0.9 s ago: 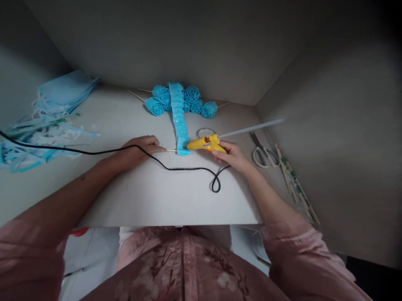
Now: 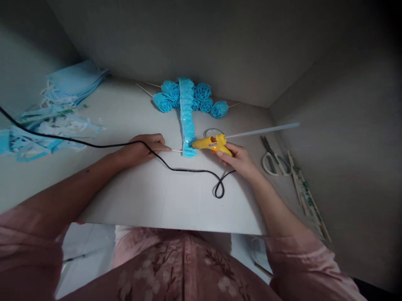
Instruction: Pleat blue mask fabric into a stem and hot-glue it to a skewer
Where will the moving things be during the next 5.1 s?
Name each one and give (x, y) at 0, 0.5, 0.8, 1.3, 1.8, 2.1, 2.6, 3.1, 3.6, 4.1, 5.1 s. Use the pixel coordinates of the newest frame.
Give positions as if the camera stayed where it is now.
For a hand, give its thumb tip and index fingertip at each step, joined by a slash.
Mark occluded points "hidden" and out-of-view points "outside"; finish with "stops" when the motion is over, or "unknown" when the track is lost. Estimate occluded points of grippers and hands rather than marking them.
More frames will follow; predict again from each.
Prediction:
yellow hot glue gun: (214, 143) (216, 142) (225, 135) (218, 144) (216, 146) (220, 142) (220, 141) (217, 143) (221, 138) (214, 138) (239, 124)
right hand: (216, 152)/(215, 154) (217, 151)/(216, 153) (226, 145)/(228, 150) (222, 152)/(220, 155) (219, 154)/(217, 157) (224, 151)/(220, 155) (224, 150)/(221, 154) (221, 150)/(219, 153) (224, 146)/(221, 150) (218, 148)/(215, 151) (243, 131)/(235, 141)

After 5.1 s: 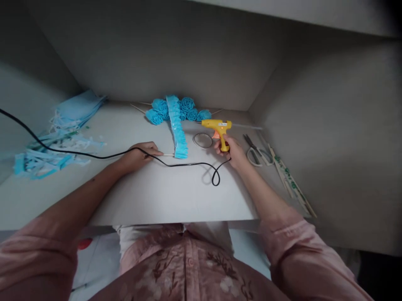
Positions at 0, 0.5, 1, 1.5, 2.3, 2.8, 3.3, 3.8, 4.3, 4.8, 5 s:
right hand: (222, 132)/(220, 142) (219, 135)/(222, 141) (213, 133)/(217, 140) (219, 138)/(219, 144) (218, 139)/(219, 145) (219, 139)/(219, 144) (216, 141)/(216, 144) stops

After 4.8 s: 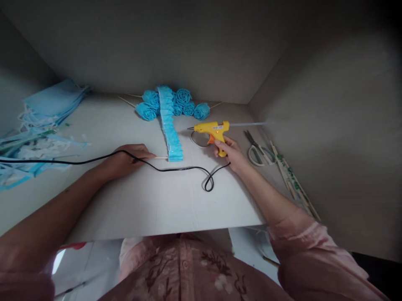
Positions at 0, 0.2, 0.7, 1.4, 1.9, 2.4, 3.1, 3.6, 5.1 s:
yellow hot glue gun: (215, 130) (214, 130) (212, 127) (221, 124) (205, 138) (207, 137) (205, 139) (207, 131) (207, 139)
left hand: (149, 158)/(156, 160) (149, 158)/(157, 160) (149, 158)/(157, 160) (149, 158)/(156, 160) (149, 159)/(156, 160) (150, 159)/(156, 157) (151, 159)/(157, 154) (149, 155)/(154, 142) (154, 163)/(155, 160)
right hand: (213, 140)/(213, 143) (213, 140)/(213, 143) (210, 137)/(208, 139) (216, 135)/(214, 136) (205, 149)/(205, 151) (207, 147)/(208, 150) (206, 149)/(206, 151) (209, 142)/(208, 144) (209, 151)/(208, 153)

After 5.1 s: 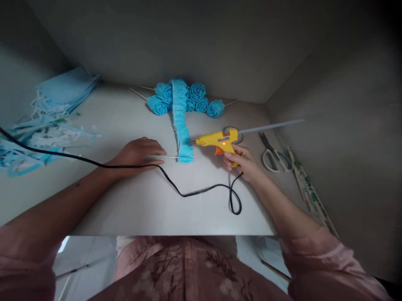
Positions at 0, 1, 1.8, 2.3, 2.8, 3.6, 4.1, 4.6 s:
yellow hot glue gun: (221, 140) (233, 134) (210, 148) (212, 149) (209, 151) (213, 149) (216, 145) (218, 143)
right hand: (223, 153)/(221, 155) (228, 147)/(227, 152) (213, 159)/(214, 160) (214, 160)/(214, 163) (214, 162)/(214, 163) (216, 159)/(216, 163) (219, 154)/(220, 160) (221, 151)/(220, 156)

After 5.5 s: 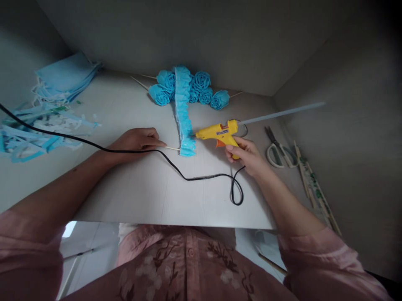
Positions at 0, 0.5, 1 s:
yellow hot glue gun: (221, 132) (214, 141) (220, 137)
right hand: (223, 145)/(224, 149) (217, 151)/(218, 156) (224, 146)/(221, 152)

